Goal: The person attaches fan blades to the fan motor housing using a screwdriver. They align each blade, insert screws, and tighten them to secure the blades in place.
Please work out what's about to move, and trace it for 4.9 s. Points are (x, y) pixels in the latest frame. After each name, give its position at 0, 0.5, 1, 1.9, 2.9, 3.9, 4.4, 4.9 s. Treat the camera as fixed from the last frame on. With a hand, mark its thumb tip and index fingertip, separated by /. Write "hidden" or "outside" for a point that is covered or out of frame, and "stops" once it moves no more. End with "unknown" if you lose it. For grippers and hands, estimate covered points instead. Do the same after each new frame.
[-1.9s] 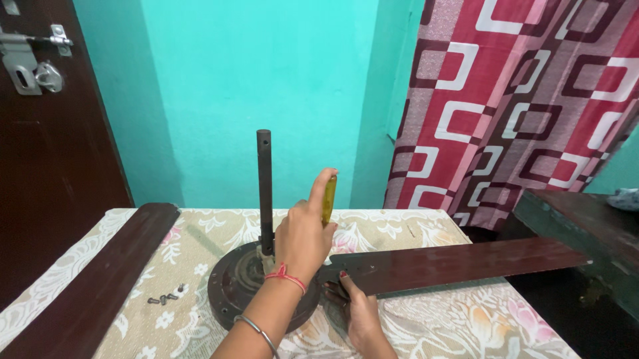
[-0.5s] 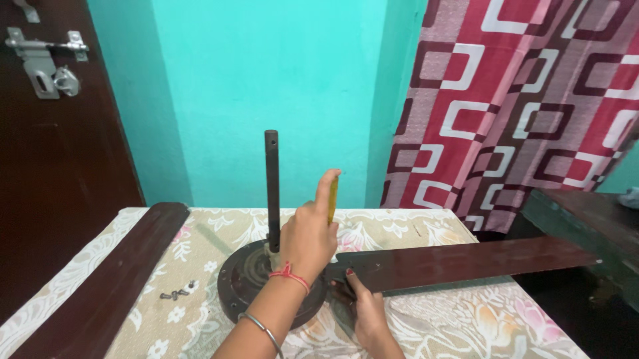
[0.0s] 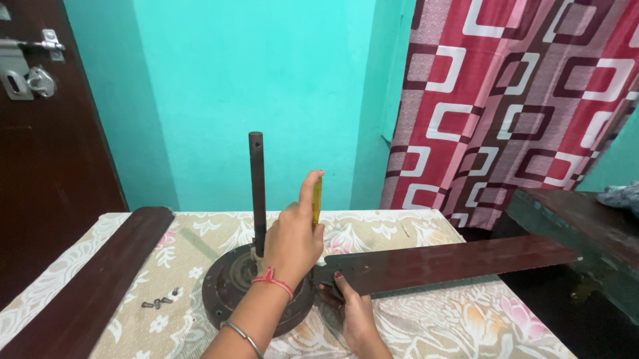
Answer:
left hand: (321, 227)/(316, 169) (321, 231)/(323, 171) (321, 234)/(325, 171) (322, 230)/(315, 169) (323, 229)/(330, 170) (325, 227)/(320, 168) (329, 226)/(324, 170) (323, 227)/(314, 169)
right hand: (338, 276)/(335, 274) (338, 274)/(335, 274) (337, 275)/(335, 273) (346, 274)/(350, 267) (343, 274)/(342, 270) (345, 274)/(341, 271) (348, 271)/(349, 269) (352, 277)/(354, 271)

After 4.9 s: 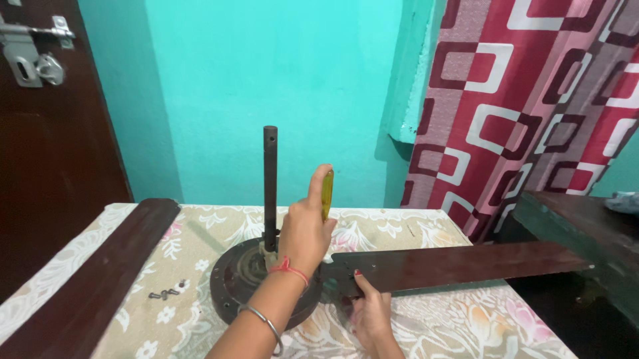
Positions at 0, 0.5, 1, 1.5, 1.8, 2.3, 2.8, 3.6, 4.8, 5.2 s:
yellow-handled screwdriver: (326, 199) (302, 208) (311, 207) (320, 201) (326, 199) (348, 289) (310, 353) stops
dark brown fan blade: (463, 265) (466, 263) (463, 262) (460, 264) (463, 268) (462, 266) (456, 266) (424, 250) (338, 204) (328, 197)
left hand: (332, 223)/(325, 165) (319, 221)/(293, 168) (328, 219)/(304, 164) (326, 221)/(314, 162) (327, 226)/(322, 165) (318, 311)/(346, 272) (281, 334)/(275, 306) (274, 330)/(259, 280) (283, 333)/(266, 279) (275, 340)/(261, 276)
right hand: (358, 274)/(361, 268) (354, 274)/(360, 265) (355, 273)/(360, 265) (354, 275)/(361, 268) (353, 276)/(361, 267) (355, 277)/(355, 270) (354, 277)/(354, 273) (324, 286)/(318, 298) (319, 286)/(310, 293) (320, 289)/(311, 289)

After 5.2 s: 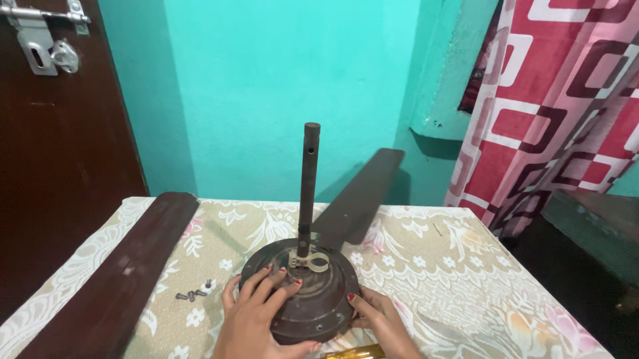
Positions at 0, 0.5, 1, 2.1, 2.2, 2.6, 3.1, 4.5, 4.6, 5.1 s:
round fan motor housing with downrod: (301, 285) (302, 291) (301, 286) (291, 293) (291, 295) (293, 291) (301, 297) stops
dark brown fan blade: (361, 199) (295, 188) (270, 190) (256, 193) stops
dark brown fan blade: (120, 275) (120, 275) (120, 275) (120, 275) (120, 275) (120, 275) (120, 275) (121, 299) (127, 287) (170, 172)
left hand: (313, 348)/(296, 281) (318, 351)/(300, 286) (328, 329)/(300, 285) (238, 283)/(245, 272) (238, 286)/(237, 278) (252, 278)/(241, 260) (190, 282)/(183, 256) (66, 303)/(53, 333) (65, 293)/(51, 319) (63, 226)/(78, 258)
right hand: (353, 295)/(341, 293) (358, 290)/(343, 300) (355, 289)/(343, 293) (340, 290)/(330, 299) (342, 289)/(331, 298) (329, 301)/(331, 272) (194, 309)/(189, 285) (139, 332)/(157, 298) (139, 329)/(167, 294) (173, 303)/(170, 289)

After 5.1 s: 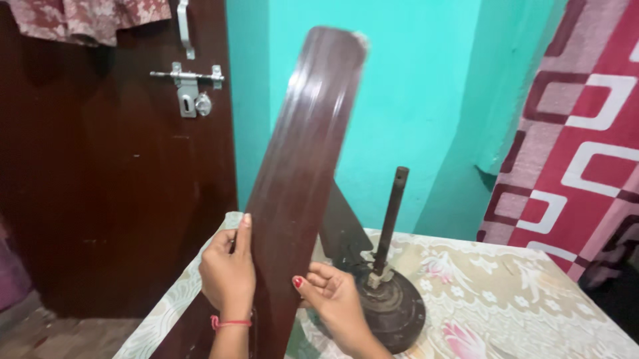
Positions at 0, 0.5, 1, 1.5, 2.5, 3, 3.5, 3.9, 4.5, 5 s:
dark brown fan blade: (342, 221) (342, 221) (342, 221) (342, 221) (323, 216) stops
dark brown fan blade: (297, 189) (521, 214) (568, 307) (573, 315) (573, 328) (558, 324) (555, 328) (549, 327) (538, 321) (475, 310)
left hand: (247, 218)/(246, 242) (445, 239)/(418, 216) (494, 355)/(494, 333) (472, 322)/(478, 336) (432, 318)/(433, 280) (478, 340)/outside (464, 334)/(471, 346) (479, 345)/outside outside/(453, 355) (438, 342)/(436, 319)
right hand: (301, 284)/(296, 275) (446, 285)/(437, 278) (532, 313)/(531, 318) (534, 325)/(536, 329) (535, 332)/(535, 332) (531, 333)/(532, 334) (528, 336)/(526, 334) (527, 341)/(535, 340) (509, 325)/(568, 317) (341, 293)/(335, 282)

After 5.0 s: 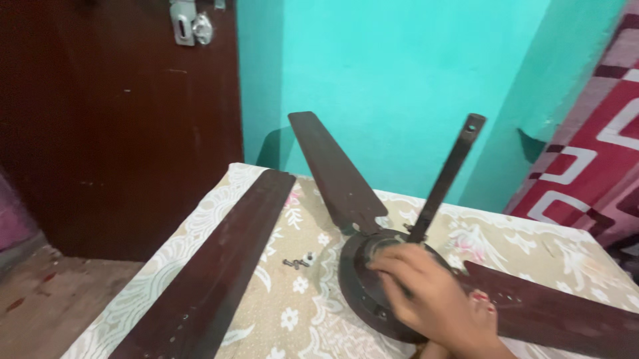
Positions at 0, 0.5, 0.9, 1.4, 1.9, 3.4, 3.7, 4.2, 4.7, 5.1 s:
yellow-handled screwdriver: (451, 353) (451, 353) (451, 353) (451, 353) (451, 353) (460, 356) (487, 336) (551, 289) (537, 265) (535, 259)
dark brown fan blade: (559, 313) (540, 308) (543, 307) (569, 313) outside outside stops
small metal screw: (310, 257) (311, 254) (312, 252) (314, 248) (522, 267) (496, 277) (502, 275) (484, 272) (465, 270) (464, 272)
left hand: (494, 340)/(495, 313) (488, 334)/(490, 314) (493, 334)/(495, 318) (490, 331)/(492, 317) outside/(510, 347) outside/(523, 350) outside/(634, 309) (534, 310)/(535, 237) (521, 285)/(519, 209) (518, 284)/(516, 210)
right hand: (385, 279)/(380, 265) (322, 266)/(314, 262) (308, 257)/(305, 257) (322, 257)/(314, 248) (545, 279)/(534, 265) (525, 286)/(525, 273) (527, 287)/(530, 274) (513, 283)/(514, 270) (493, 276)/(491, 266) (488, 277)/(485, 269)

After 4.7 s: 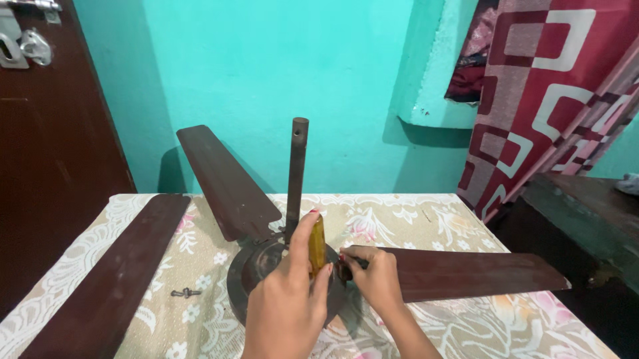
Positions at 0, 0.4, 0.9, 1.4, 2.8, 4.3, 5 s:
yellow-handled screwdriver: (316, 253) (318, 247) (317, 249) (316, 242) (345, 182) (356, 178) (361, 171)
left hand: (327, 269)/(310, 204) (326, 269)/(310, 204) (325, 267)/(309, 203) (326, 260)/(301, 204) (352, 194)/(334, 145) (358, 196)/(350, 147) (354, 190)/(358, 137)

